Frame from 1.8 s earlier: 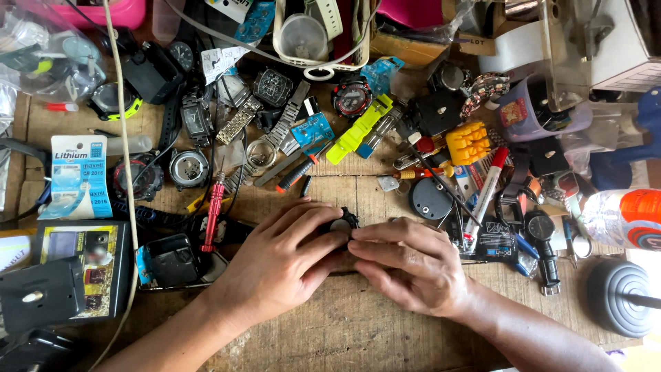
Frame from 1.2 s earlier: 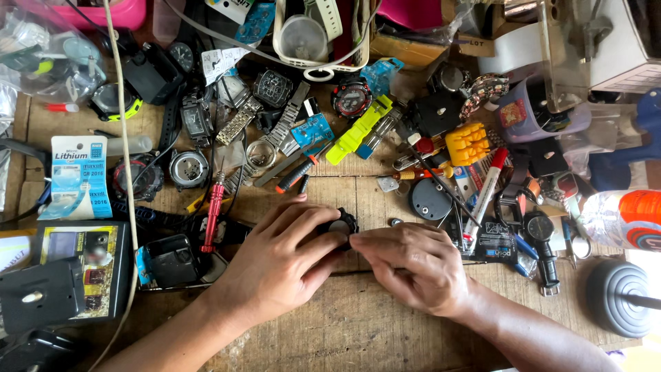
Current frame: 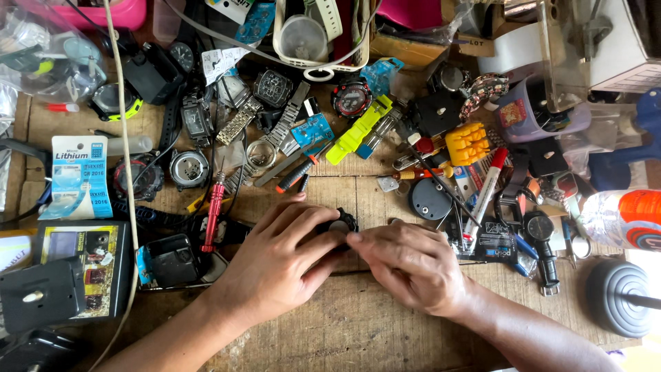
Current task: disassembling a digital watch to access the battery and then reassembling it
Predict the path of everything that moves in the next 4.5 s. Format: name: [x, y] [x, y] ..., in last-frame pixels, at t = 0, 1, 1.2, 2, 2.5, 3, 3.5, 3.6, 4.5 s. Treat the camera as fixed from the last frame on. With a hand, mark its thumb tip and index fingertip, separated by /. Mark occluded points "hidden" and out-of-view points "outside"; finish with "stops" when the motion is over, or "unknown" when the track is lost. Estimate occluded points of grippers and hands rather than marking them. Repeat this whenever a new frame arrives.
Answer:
black digital watch body: [342, 226] [335, 229] [334, 231] [331, 237] [331, 237] [333, 238] [337, 238] [334, 237] [331, 237]
black watch bezel cover: [349, 220] [341, 224] [341, 226] [337, 233] [337, 233] [340, 234] [342, 235] [340, 234] [336, 233]
red and orange handled screwdriver: [415, 174] [415, 174] [415, 174] [415, 174] [415, 174] [419, 180] [422, 181] [424, 184] [385, 238]
left hand: [341, 256]/[343, 236] [346, 251]/[336, 231] [347, 253]/[338, 222] [350, 264]/[332, 218] [351, 261]/[333, 217] [352, 266]/[335, 219] [355, 274]/[342, 210] [352, 274]/[340, 208] [355, 272]/[335, 214]
right hand: [363, 259]/[353, 246] [387, 218]/[392, 214] [378, 225]/[377, 223] [462, 183]/[446, 168] [480, 187]/[460, 182] [407, 184]/[416, 175] [411, 188]/[414, 172] [415, 190]/[415, 178] [388, 240]/[381, 229]

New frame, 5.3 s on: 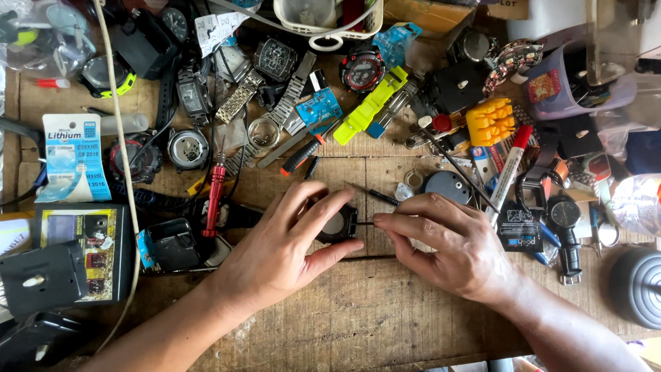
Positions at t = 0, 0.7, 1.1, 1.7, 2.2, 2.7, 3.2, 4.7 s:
black watch bezel cover: [342, 219] [337, 215] [335, 210] [339, 216] [340, 212] [340, 213] [340, 212] [338, 206]
red and orange handled screwdriver: [388, 223] [386, 222] [413, 208] [409, 209] [398, 216] [395, 224] [395, 224] [373, 224]
short black pen-shaped tool: [311, 168] [311, 168] [326, 173] [327, 166] [354, 154] stops
left hand: [359, 251]/[350, 193] [356, 242]/[347, 188] [350, 237]/[338, 182] [351, 257]/[347, 183] [337, 244]/[343, 181] [337, 240]/[345, 193] [338, 238]/[345, 194] [335, 237]/[334, 220]
right hand: [391, 228]/[379, 220] [378, 235]/[372, 219] [397, 217]/[394, 195] [394, 220]/[390, 198] [385, 222]/[383, 203] [382, 228]/[381, 217] [381, 231]/[379, 216] [368, 234]/[370, 219]

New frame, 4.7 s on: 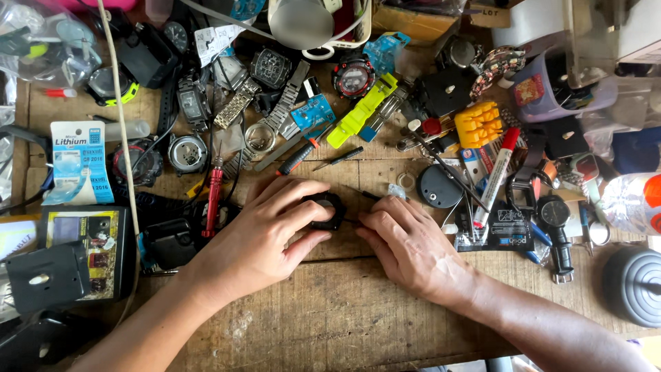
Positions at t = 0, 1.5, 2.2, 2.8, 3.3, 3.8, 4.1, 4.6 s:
red and orange handled screwdriver: [366, 224] [372, 223] [392, 232] [400, 224] [392, 222] [379, 216] [375, 215] [371, 221]
left hand: [328, 237]/[326, 220] [332, 235]/[332, 212] [332, 235]/[336, 210] [333, 231]/[326, 213] [335, 235]/[325, 217] [336, 236]/[328, 216] [340, 234]/[327, 217] [339, 236]/[326, 222]
right hand: [361, 233]/[362, 220] [368, 234]/[373, 225] [370, 238]/[371, 224] [375, 225]/[379, 213] [372, 226]/[374, 214] [370, 226]/[377, 214] [370, 223]/[378, 212] [366, 228]/[374, 216]

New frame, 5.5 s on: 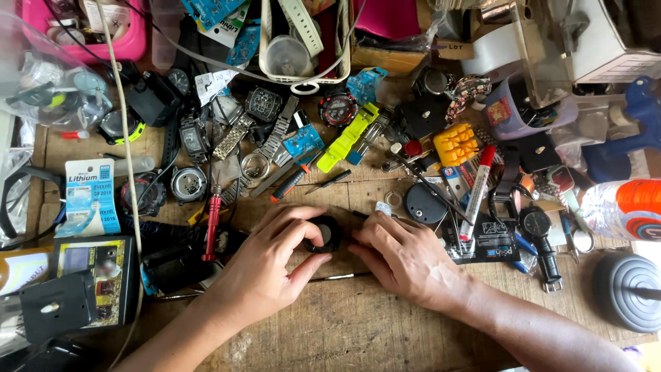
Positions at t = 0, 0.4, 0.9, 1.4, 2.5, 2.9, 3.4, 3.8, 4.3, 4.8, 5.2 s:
black digital watch body: [322, 234] [326, 236] [328, 239] [328, 234] [327, 236] [327, 234] [329, 230] [327, 232] [327, 234] [332, 239] [335, 243]
black watch bezel cover: [326, 229] [329, 233] [328, 234] [321, 227] [281, 206] stops
red and orange handled screwdriver: [356, 242] [357, 245] [357, 244] [382, 232] hidden hidden hidden hidden hidden hidden hidden
left hand: [330, 257]/[314, 247] [331, 260]/[318, 248] [336, 264]/[321, 251] [328, 252]/[315, 244] [293, 232]/[282, 219] [330, 258]/[319, 209] [330, 250]/[323, 210] [334, 255]/[323, 210] [335, 258]/[322, 212] [341, 263]/[328, 221] [345, 270]/[334, 231]
right hand: [355, 247]/[361, 237] [351, 251]/[357, 241] [353, 245]/[357, 238] [370, 229]/[368, 215] [332, 258]/[334, 220] [342, 250]/[338, 220] [346, 241]/[340, 217] [346, 239]/[341, 224] [349, 233]/[344, 220] [347, 231]/[349, 224] [346, 237]/[354, 223]

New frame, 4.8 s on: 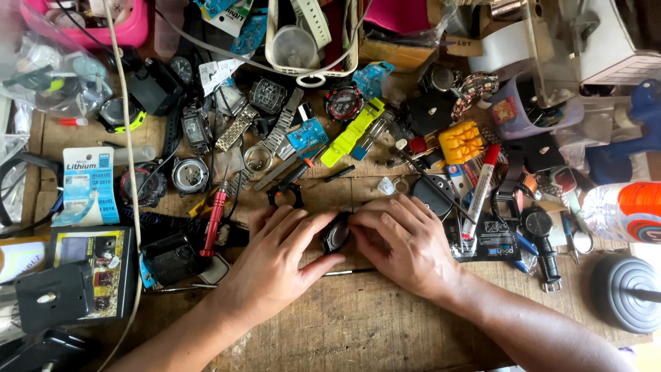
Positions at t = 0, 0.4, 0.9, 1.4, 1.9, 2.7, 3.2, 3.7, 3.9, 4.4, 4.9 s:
black digital watch body: [336, 234] [339, 238] [338, 239] [325, 230] [315, 223] [318, 221] [318, 220] [320, 223] [323, 225] [327, 235] [319, 235]
thin black precision screwdriver with round cap: hidden hidden hidden hidden [372, 206] [360, 216] [358, 220] [365, 225] [367, 225] [368, 226] [365, 236]
left hand: [344, 258]/[333, 215] [349, 265]/[338, 225] [349, 270]/[336, 227] [336, 252]/[330, 215] [319, 236]/[324, 206] [322, 236]/[324, 204] [321, 235]/[323, 203] [324, 239]/[327, 207] [325, 240]/[328, 210] [331, 248]/[335, 223] [322, 244]/[325, 227]
right hand: [352, 226]/[354, 219] [350, 231]/[358, 218] [349, 233]/[361, 222] [359, 224]/[360, 201] [373, 215]/[372, 200] [367, 227]/[362, 215] [364, 231]/[361, 221] [361, 231]/[362, 216] [363, 230]/[359, 216] [365, 230]/[355, 222] [352, 243]/[347, 228]

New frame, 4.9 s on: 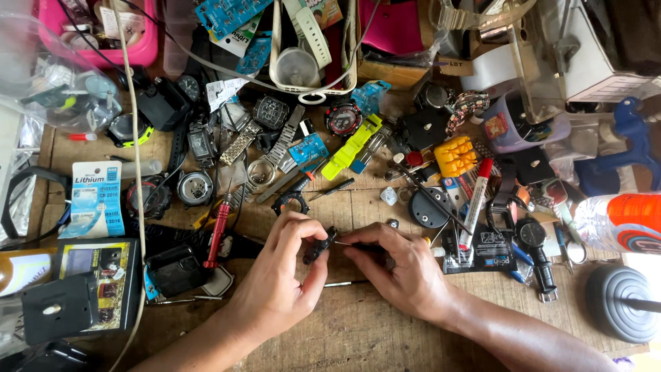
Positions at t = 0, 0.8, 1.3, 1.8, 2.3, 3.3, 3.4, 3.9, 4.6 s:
black digital watch body: [319, 246] [324, 242] [316, 239] [310, 230] [308, 228] [306, 228] [305, 227] [301, 225] [300, 225]
thin black precision screwdriver with round cap: [364, 247] [364, 242] [369, 238] [361, 238] [362, 230] [358, 242] [356, 241] [368, 233] [355, 242]
left hand: [322, 254]/[325, 238] [332, 253]/[316, 229] [326, 246]/[315, 229] [321, 242]/[327, 208] [320, 242]/[324, 205] [317, 236]/[326, 206] [315, 233]/[324, 203] [310, 233]/[319, 207] [310, 232]/[315, 204]
right hand: [351, 254]/[346, 239] [348, 255]/[348, 231] [370, 248]/[350, 226] [355, 246]/[354, 227] [365, 242]/[356, 222] [355, 252]/[358, 234] [356, 252]/[357, 235] [364, 243]/[369, 224] [354, 250]/[359, 237]

